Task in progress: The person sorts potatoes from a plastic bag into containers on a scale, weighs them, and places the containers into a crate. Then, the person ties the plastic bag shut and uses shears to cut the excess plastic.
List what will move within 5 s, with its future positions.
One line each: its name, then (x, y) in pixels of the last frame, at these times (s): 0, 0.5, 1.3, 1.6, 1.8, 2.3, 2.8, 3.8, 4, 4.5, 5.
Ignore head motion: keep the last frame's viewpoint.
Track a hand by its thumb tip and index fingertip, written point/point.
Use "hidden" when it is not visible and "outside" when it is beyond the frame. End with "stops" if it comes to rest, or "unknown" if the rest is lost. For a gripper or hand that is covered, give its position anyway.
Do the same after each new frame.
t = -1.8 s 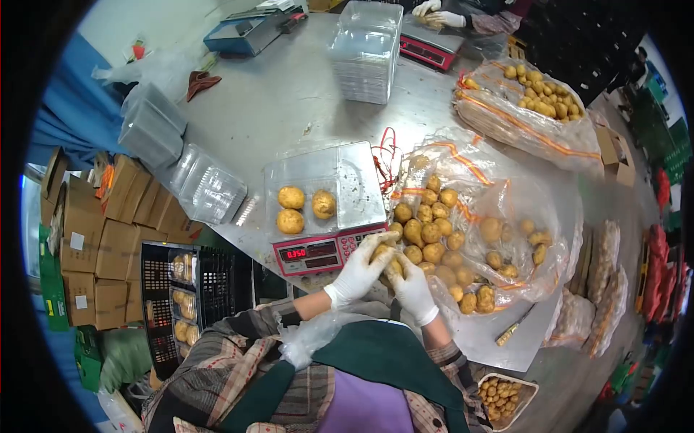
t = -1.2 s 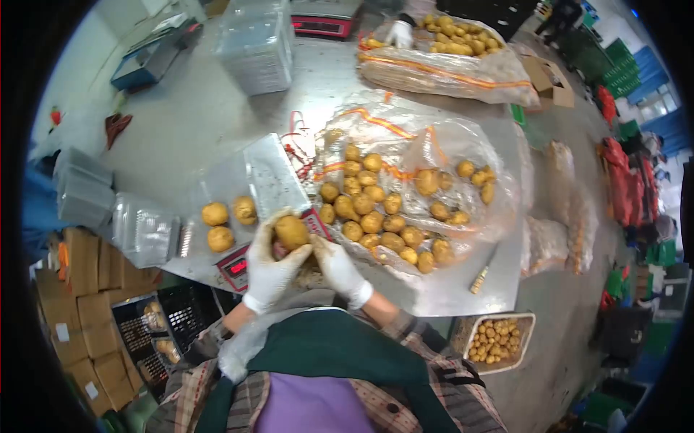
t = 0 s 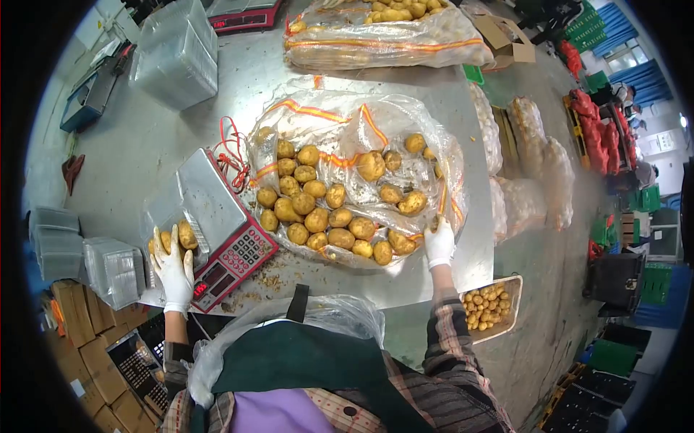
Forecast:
oblong yellow potato: (166, 240) (167, 243) (173, 261) stops
large round potato: hidden (363, 220) (273, 277) (273, 256) (229, 240) (166, 227) (170, 230) (165, 235) stops
clear plastic clamshell container with potatoes: (173, 236) (173, 236) (173, 236) (173, 236) (173, 236) (173, 236) (173, 236) (173, 236) (173, 236) (173, 236) (172, 252)
left hand: (185, 254)/(173, 229) (186, 254)/(171, 228) (244, 262)/(252, 250) (236, 285)/(238, 277) (210, 299)/(217, 304) (158, 299)/(160, 295) (164, 293)/(163, 286) (159, 260)/(147, 246) (161, 264)/(154, 252) (165, 260)/(158, 250) (162, 290)/(154, 281)
right hand: (430, 226)/(438, 215) (367, 218)/(365, 213) (267, 288)/(258, 273) (275, 249)/(252, 260) (218, 244)/(215, 237) (159, 244)/(148, 232) (169, 194)/(175, 174) (160, 245)/(150, 229) (164, 244)/(156, 228) (163, 214)/(157, 194) (188, 269)/(162, 222)

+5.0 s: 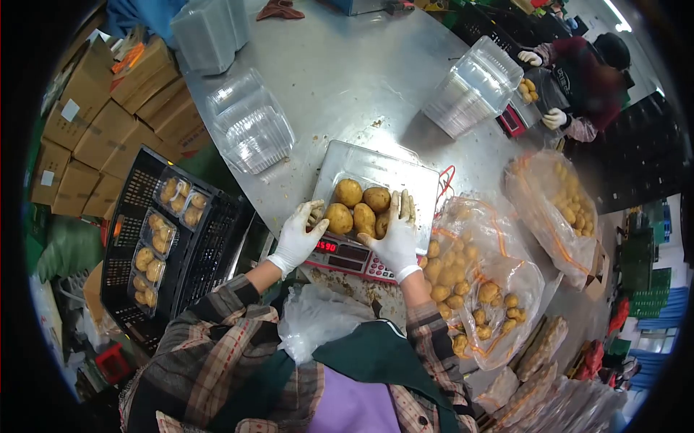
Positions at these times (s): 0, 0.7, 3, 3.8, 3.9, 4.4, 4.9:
oblong yellow potato: (364, 222) (364, 222) hidden (202, 222) hidden hidden hidden
large round potato: (376, 199) (376, 199) hidden (222, 192) (168, 210) hidden hidden
clear plastic clamshell container with potatoes: (362, 210) (363, 213) (394, 232) (196, 214) (153, 224) hidden hidden
open plastic potato sack with orange stripes: (483, 279) (483, 279) (483, 279) (483, 279) (483, 279) (483, 279) (471, 312)
left hand: (324, 223)/(322, 206) (323, 227)/(322, 228) (391, 246)/(391, 234) (178, 223)/(189, 206) (143, 232)/(149, 221) (202, 239)/(198, 233) (397, 307)/(421, 297)
right hand: (364, 237)/(395, 192) (409, 195)/(419, 178) (405, 242)/(409, 241) (268, 281)/(264, 257) (281, 271)/(277, 252) (352, 271)/(351, 264) (469, 354)/(474, 350)

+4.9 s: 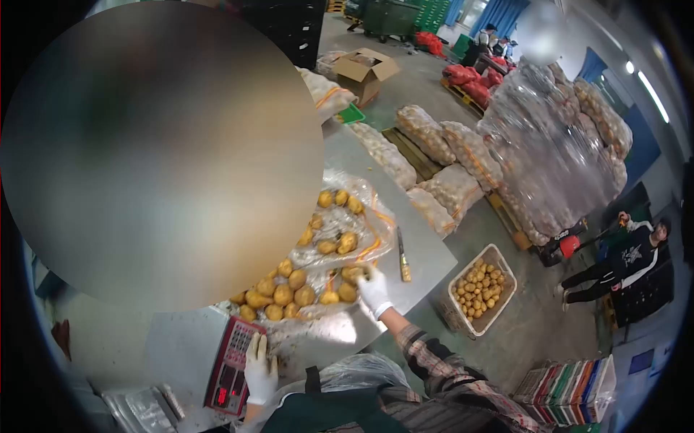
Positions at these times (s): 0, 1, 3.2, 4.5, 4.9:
open plastic potato sack with orange stripes: (320, 254) (299, 255) (522, 265) (479, 292) (520, 297)
left hand: (271, 360)/(260, 339) (229, 263)/(196, 248) (519, 275)/(518, 263) (523, 276)/(523, 279) (547, 272)/(545, 277)
right hand: (357, 275)/(355, 266) (359, 210)/(366, 191) (550, 239)/(548, 239) (484, 309)/(483, 311) (531, 307)/(529, 308)

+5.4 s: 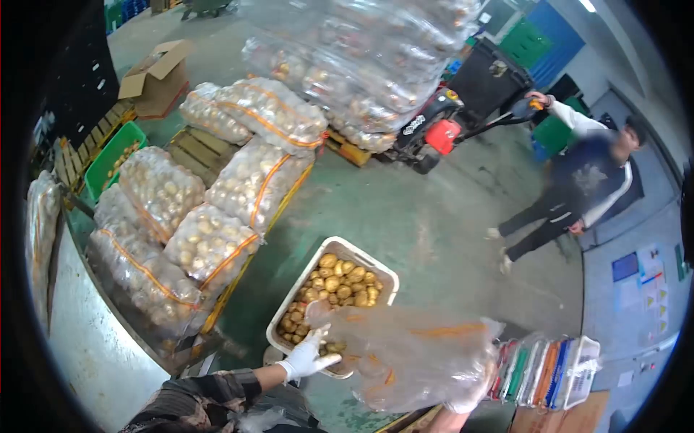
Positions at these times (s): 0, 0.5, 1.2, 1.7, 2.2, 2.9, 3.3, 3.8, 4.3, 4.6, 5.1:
open plastic potato sack with orange stripes: (407, 355) (460, 341) outside hidden hidden hidden hidden hidden hidden hidden hidden
knife with yellowish handle: hidden hidden hidden hidden outside (120, 429) (116, 425) (116, 425) hidden hidden hidden
left hand: (339, 361)/(327, 326) (399, 329)/(405, 319) (343, 339)/(345, 337) outside outside unknown
right hand: (473, 353)/(469, 346) (473, 381)/(479, 359) unknown

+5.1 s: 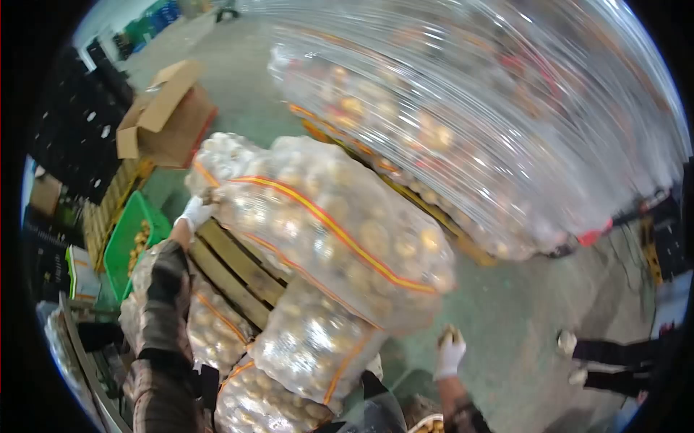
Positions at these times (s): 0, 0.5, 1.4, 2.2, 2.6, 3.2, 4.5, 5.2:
full tied potato sack with orange stripes: (331, 231) (332, 230) (329, 297) (327, 291) (331, 295) (348, 326) hidden hidden
left hand: (214, 208)/(215, 191) (226, 202)/(223, 193) (283, 419)/(264, 395) (225, 286)/(237, 288) (227, 305)/(230, 305) (248, 385)/(253, 382) unknown
right hand: (446, 330)/(441, 327) (369, 329)/(365, 324) (290, 403)/(292, 395) (275, 394)/(268, 391) (291, 408)/(287, 405) outside unknown

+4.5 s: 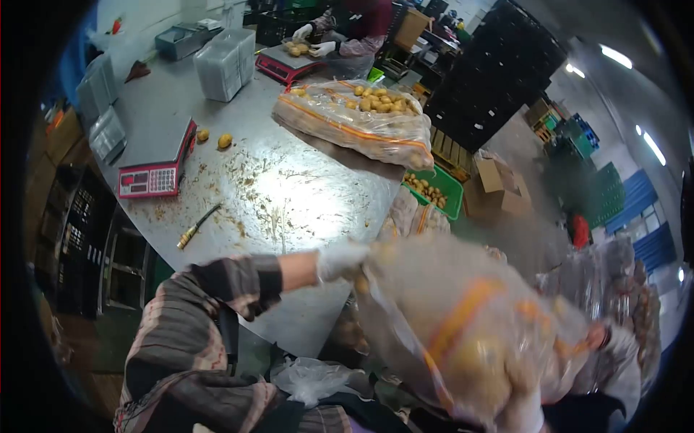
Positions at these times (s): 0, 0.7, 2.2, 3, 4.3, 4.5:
knife with yellowish handle: (198, 225) (198, 225) (198, 225) (198, 225) (164, 249) (166, 249)
full tied potato sack with orange stripes: (466, 330) (324, 168) (289, 217) (257, 207) (247, 175) (249, 178)
left hand: (382, 255)/(384, 264) (258, 147)/(236, 129) (304, 165)/(308, 155) (199, 228)/(199, 210) (192, 197)/(199, 190) (189, 191)/(197, 184)
right hand: (432, 302)/(406, 299) (399, 210)/(410, 200) (196, 273)/(196, 276) (232, 258)/(256, 234) (150, 257)/(158, 257) (149, 253)/(162, 253)

